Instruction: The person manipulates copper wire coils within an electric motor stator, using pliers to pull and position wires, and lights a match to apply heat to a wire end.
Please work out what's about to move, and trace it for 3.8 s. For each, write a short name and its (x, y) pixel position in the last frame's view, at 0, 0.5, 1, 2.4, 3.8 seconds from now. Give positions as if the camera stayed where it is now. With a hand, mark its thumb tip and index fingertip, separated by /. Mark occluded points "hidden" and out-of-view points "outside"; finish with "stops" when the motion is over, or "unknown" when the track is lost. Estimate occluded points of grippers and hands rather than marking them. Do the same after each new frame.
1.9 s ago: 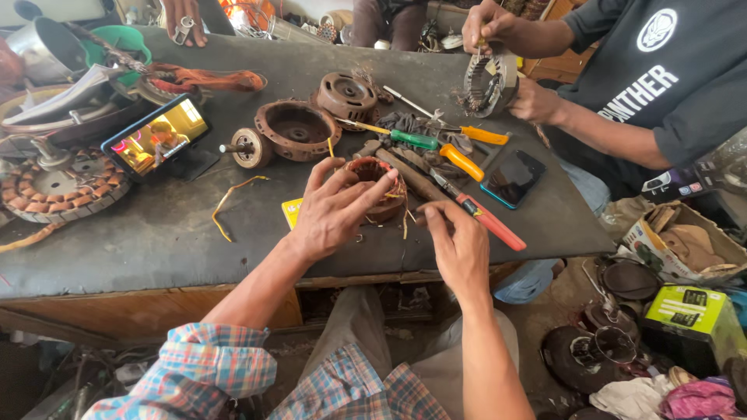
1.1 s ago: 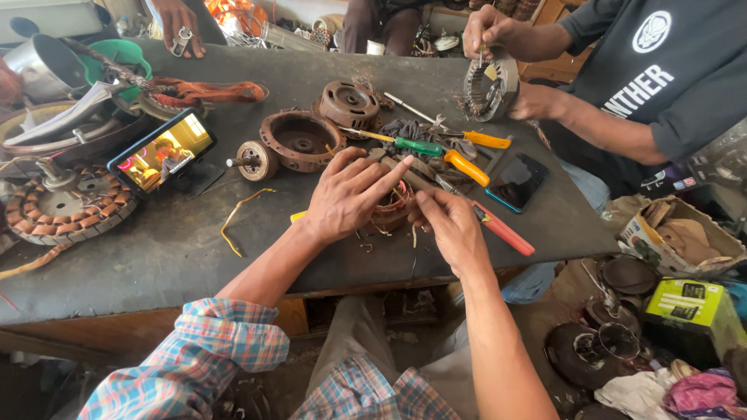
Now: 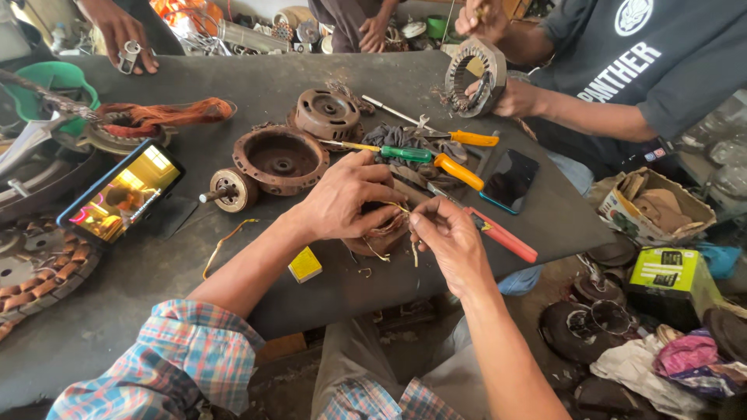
red-handled pliers: (487, 226) (487, 226) (487, 226) (518, 238) (455, 292)
short yellow lead wire: (397, 208) (380, 214) (390, 204) stops
left hand: (393, 215)/(406, 199) (375, 224)/(401, 158) (372, 211)/(403, 162) (367, 206)/(399, 163) (370, 204)/(400, 165)
right hand: (414, 218)/(416, 219) (415, 226)/(419, 222) (448, 215)/(453, 211) (526, 282)/(514, 261) (498, 357)/(495, 344)

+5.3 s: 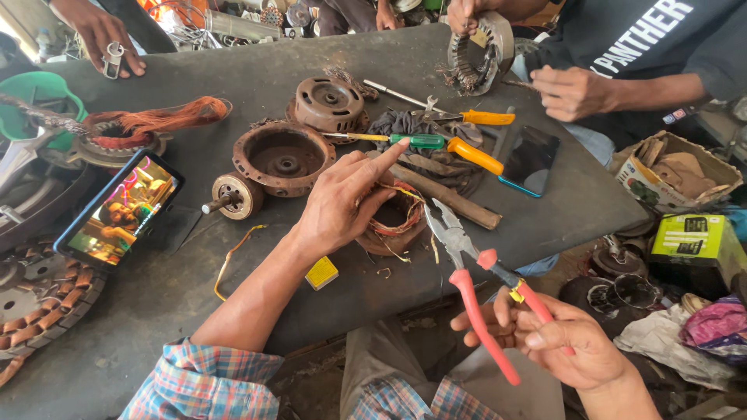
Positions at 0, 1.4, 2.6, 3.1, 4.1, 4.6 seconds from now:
short yellow lead wire: (397, 189) (393, 200) (398, 200) (383, 191) (376, 194) (377, 192)
left hand: (390, 194)/(402, 139) (405, 216)/(417, 146) (397, 204)/(409, 143) (389, 200)/(403, 129) (388, 201)/(391, 119) (391, 201)/(393, 120)
right hand: (538, 340)/(506, 320) (495, 325)/(478, 293) (537, 336)/(502, 319) (520, 347)/(497, 327) (501, 315)/(493, 291) (513, 343)/(485, 325)

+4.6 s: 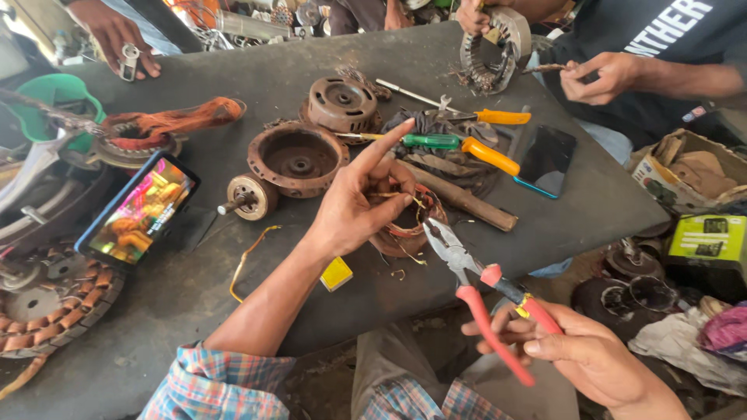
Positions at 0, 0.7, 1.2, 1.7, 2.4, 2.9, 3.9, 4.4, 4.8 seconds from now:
red-handled pliers: (482, 287) (483, 281) (514, 264) (510, 214) (508, 204) stops
left hand: (404, 203)/(407, 122) (406, 211)/(407, 123) (403, 205)/(412, 129) (401, 205)/(414, 137) (400, 206)/(422, 133) (398, 208)/(415, 131) (399, 207)/(419, 132) (399, 205)/(415, 131) (396, 216)/(424, 139)
right hand: (527, 349)/(498, 330) (505, 332)/(505, 310) (531, 315)/(518, 294) (501, 232)/(510, 202) (420, 217)/(430, 210) (416, 225)/(422, 216) (422, 225)/(428, 217) (413, 230)/(417, 222) (435, 207)/(442, 200)

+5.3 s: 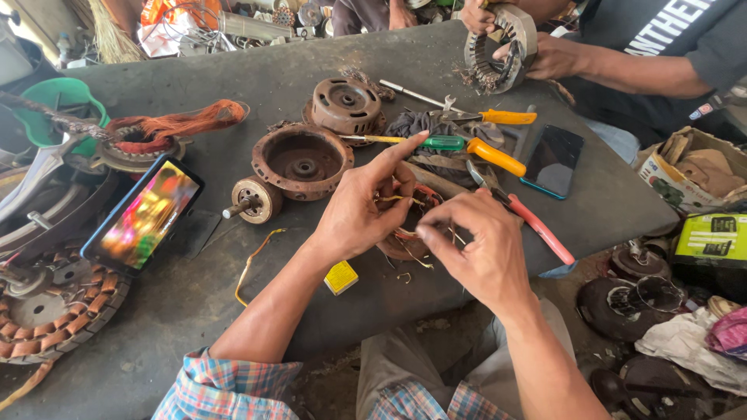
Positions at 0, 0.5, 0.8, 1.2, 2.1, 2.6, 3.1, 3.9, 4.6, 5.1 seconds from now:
left hand: (401, 204)/(421, 131) (403, 207)/(420, 130) (403, 205)/(420, 130) (399, 210)/(419, 132) (401, 204)/(418, 129) (398, 211)/(421, 135) (393, 208)/(418, 132) (346, 159)/(354, 122) (331, 155)/(344, 131) (330, 155)/(345, 134)
right hand: (424, 230)/(430, 221) (429, 223)/(431, 213) (426, 224)/(434, 216) (430, 223)/(433, 215) (420, 236)/(423, 227) (436, 211)/(438, 204) (436, 204)/(436, 202) (464, 216)/(466, 205) (500, 277)/(498, 250) (562, 247)/(558, 218)

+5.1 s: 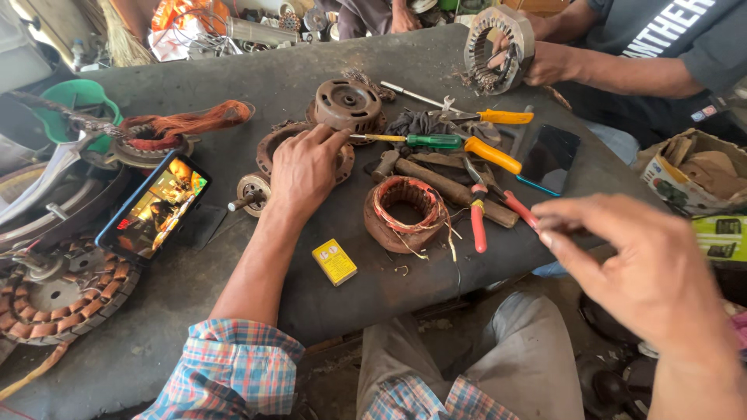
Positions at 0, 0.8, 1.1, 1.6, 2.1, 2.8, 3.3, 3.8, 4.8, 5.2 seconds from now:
red-handled pliers: (493, 199) (493, 199) (493, 199) (493, 199) (485, 211) (494, 199) (502, 204) (500, 198) (522, 185) (504, 261)
small rusty stator with copper windings: (404, 213) (404, 213) (404, 213) (404, 213) (404, 213) (404, 213) (404, 213) (404, 213) (415, 214) (420, 218)
left hand: (332, 150)/(347, 130) (366, 196)/(376, 165) (402, 268)/(386, 226) (408, 261)/(387, 198) (436, 247)/(378, 185) (415, 234)/(408, 190) (386, 259)/(348, 212) (392, 270)/(358, 212) (438, 219)/(395, 171) (427, 201)/(412, 154)
right hand: (552, 234)/(547, 206) (581, 364)/(584, 343) (566, 333)/(566, 307) (504, 246)/(517, 226) (537, 246)/(533, 237) (539, 240)/(538, 236) (549, 239)/(547, 231) (555, 234)/(558, 223) (580, 235)/(558, 224) (564, 349)/(536, 307)

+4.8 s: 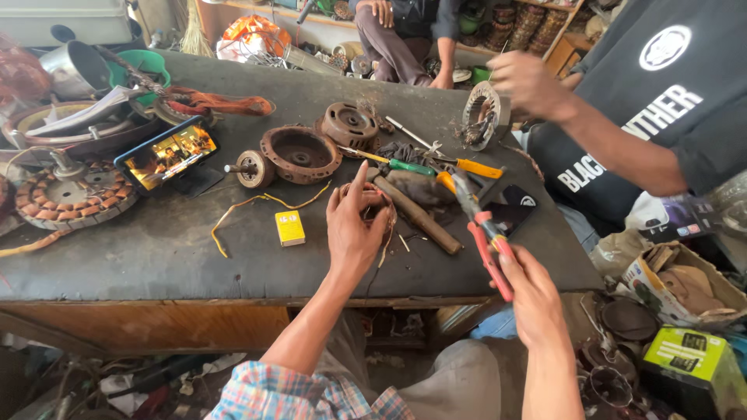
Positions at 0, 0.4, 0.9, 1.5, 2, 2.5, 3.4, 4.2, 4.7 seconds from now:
red-handled pliers: (481, 226) (448, 284) (416, 281) (407, 261) (401, 258) (403, 258) (424, 265) (454, 237) (445, 236)
left hand: (386, 210)/(359, 160) (382, 195)/(378, 153) (388, 195)/(397, 150) (386, 195)/(392, 150) (385, 195)/(388, 151) (383, 187)/(387, 149) (329, 209)/(320, 169) (395, 269)/(396, 245) (394, 274)/(396, 250)
right hand: (499, 256)/(488, 247) (460, 340)/(447, 302) (441, 338)/(407, 281) (434, 309)/(410, 272) (426, 311)/(391, 262) (421, 311)/(397, 271) (445, 318)/(420, 279) (481, 273)/(460, 230) (462, 262)/(450, 232)

